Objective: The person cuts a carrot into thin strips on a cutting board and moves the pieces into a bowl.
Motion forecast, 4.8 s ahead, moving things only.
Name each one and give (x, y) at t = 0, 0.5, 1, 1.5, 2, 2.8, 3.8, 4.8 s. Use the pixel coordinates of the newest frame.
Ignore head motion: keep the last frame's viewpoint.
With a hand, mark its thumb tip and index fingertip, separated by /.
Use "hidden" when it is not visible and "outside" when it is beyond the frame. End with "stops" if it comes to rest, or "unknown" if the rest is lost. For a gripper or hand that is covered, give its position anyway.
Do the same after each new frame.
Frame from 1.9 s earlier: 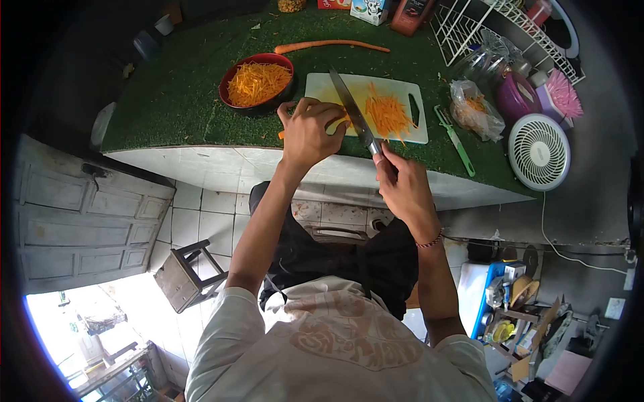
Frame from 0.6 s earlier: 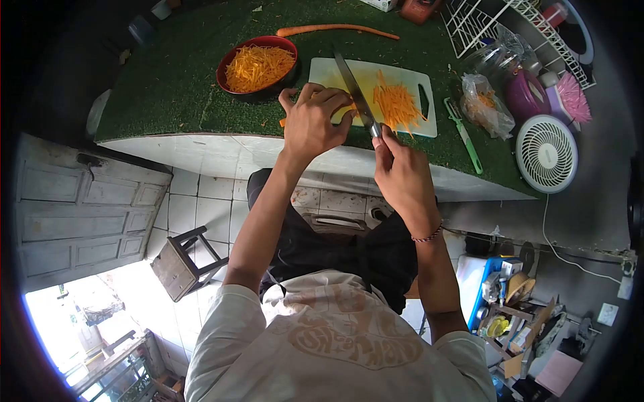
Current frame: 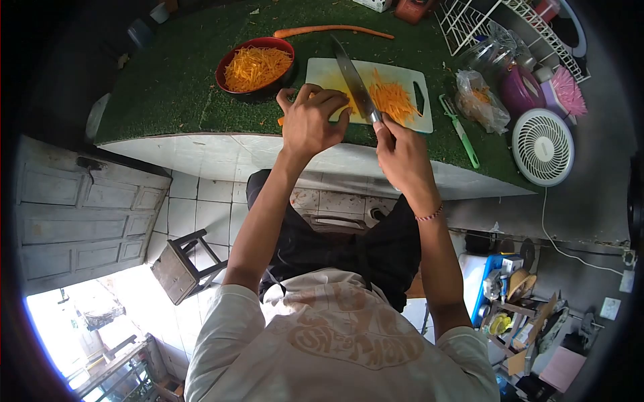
kitchen knife: (361, 94) (351, 102) (357, 100) (355, 104) (347, 103) (355, 102) stops
right hand: (376, 125)/(377, 129) (359, 138)/(370, 129) (372, 135)/(377, 137) (369, 140)/(376, 135) (355, 140)/(366, 134) (369, 137)/(375, 134) (370, 130)/(374, 135) (371, 126)/(374, 132)

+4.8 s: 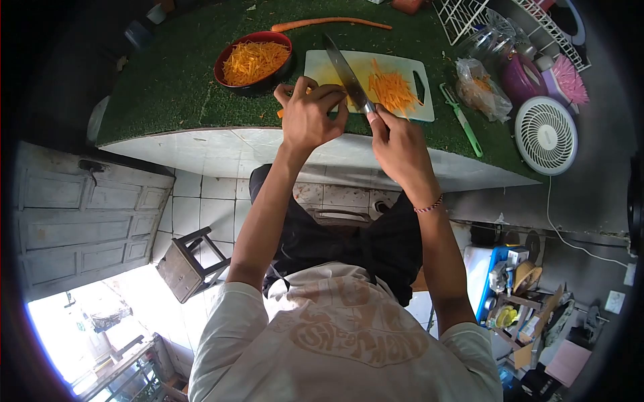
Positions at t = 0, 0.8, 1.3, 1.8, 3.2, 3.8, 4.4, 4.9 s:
kitchen knife: (354, 87) (350, 76) (352, 87) (375, 81) (371, 98) (377, 86) (366, 93) (362, 91)
carrot piece: (313, 105) (315, 106) (312, 99) (332, 105) (311, 94) (327, 90) (319, 100) (316, 104)
left hand: (340, 103)/(341, 98) (340, 103)/(341, 98) (322, 94)/(329, 84) (363, 103)/(369, 81) (319, 100)/(306, 86) (337, 89)/(334, 74) (343, 101)/(342, 91) (347, 96)/(343, 92)
right hand: (371, 115)/(375, 121) (367, 94)/(367, 105) (364, 110)/(366, 123) (389, 129)/(396, 105) (386, 134)/(387, 133) (393, 118)/(395, 123) (382, 122)/(384, 132) (378, 125)/(382, 133)

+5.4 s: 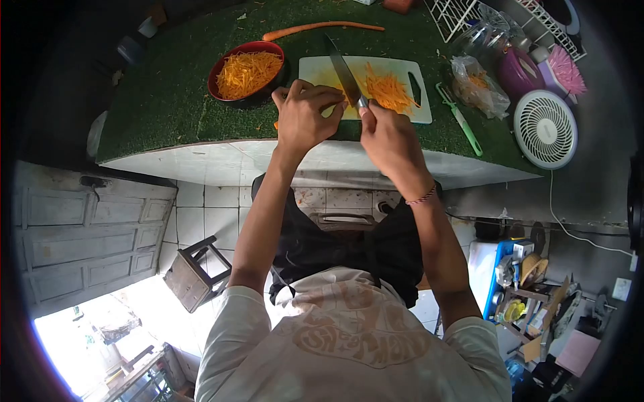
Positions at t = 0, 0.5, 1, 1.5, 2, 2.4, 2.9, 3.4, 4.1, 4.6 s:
kitchen knife: (349, 82) (350, 97) (347, 85) (343, 86) (350, 94) (349, 97) (351, 85) (344, 95) (346, 96) (347, 84)
right hand: (363, 109)/(368, 118) (359, 130)/(368, 130) (362, 113)/(367, 119) (350, 116)/(359, 119) (365, 128)/(371, 134) (359, 134)/(368, 134) (365, 113)/(369, 122) (351, 130)/(361, 133) (356, 131)/(366, 133) (360, 109)/(365, 116)

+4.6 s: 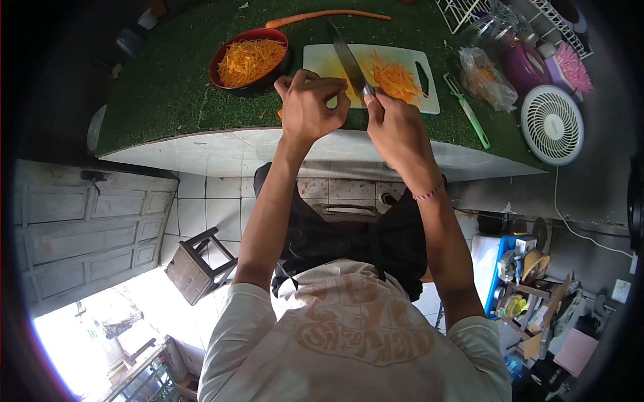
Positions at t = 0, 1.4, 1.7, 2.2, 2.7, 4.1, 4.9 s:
kitchen knife: (354, 71) (354, 84) (352, 84) (358, 58) (383, 69) (366, 77) (363, 82)
left hand: (339, 93)/(342, 86) (340, 97)/(341, 95) (340, 97)/(342, 93) (344, 99)/(347, 92) (317, 101)/(318, 87) (355, 101)/(355, 94) (352, 101)/(355, 93)
right hand: (367, 97)/(372, 105) (367, 123)/(374, 127) (364, 127)/(373, 127) (372, 85)/(375, 97) (393, 100)/(395, 111) (380, 111)/(383, 114) (375, 121)/(384, 127)

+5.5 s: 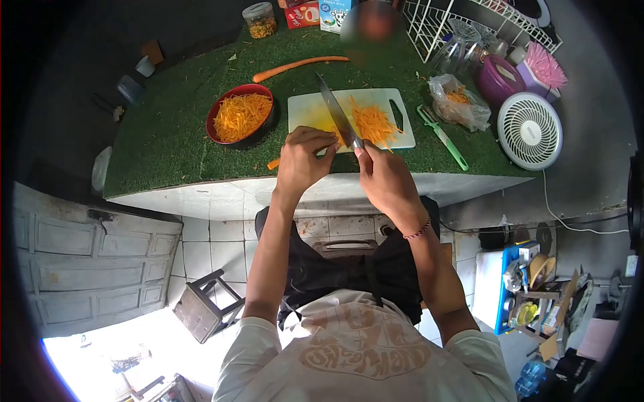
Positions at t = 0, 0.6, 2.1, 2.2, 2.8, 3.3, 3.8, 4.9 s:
kitchen knife: (341, 121) (343, 126) (340, 125) (340, 126) (333, 110) (340, 126) stops
right hand: (357, 152)/(362, 156) (359, 161)/(364, 164) (356, 159)/(364, 163) (355, 159)/(364, 163) (347, 134)/(354, 139) (357, 160)/(364, 164) (345, 160)/(355, 159) (349, 164)/(358, 167)

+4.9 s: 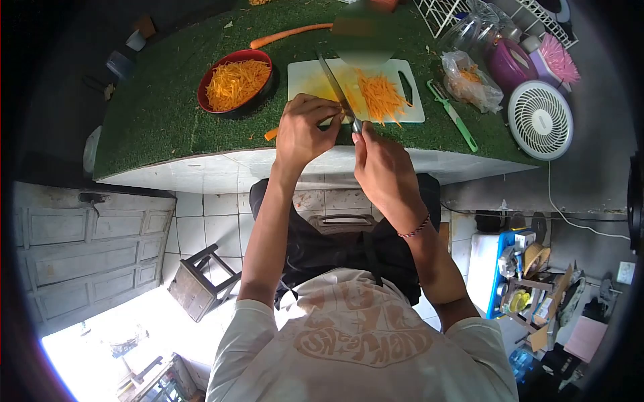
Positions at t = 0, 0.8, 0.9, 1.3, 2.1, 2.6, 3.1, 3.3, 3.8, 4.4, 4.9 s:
kitchen knife: (342, 98) (345, 97) (343, 96) (337, 79) (344, 99) (342, 80) (344, 98) (343, 100) (338, 81) (346, 100) (344, 101)
right hand: (354, 136)/(365, 140) (361, 132)/(368, 138) (359, 134)/(368, 139) (351, 103)/(357, 114) (357, 137)/(366, 141) (355, 102)/(358, 113) (360, 133)/(366, 138) (357, 136)/(366, 140) (354, 104)/(359, 116) (364, 132)/(369, 138) (362, 135)/(369, 141)

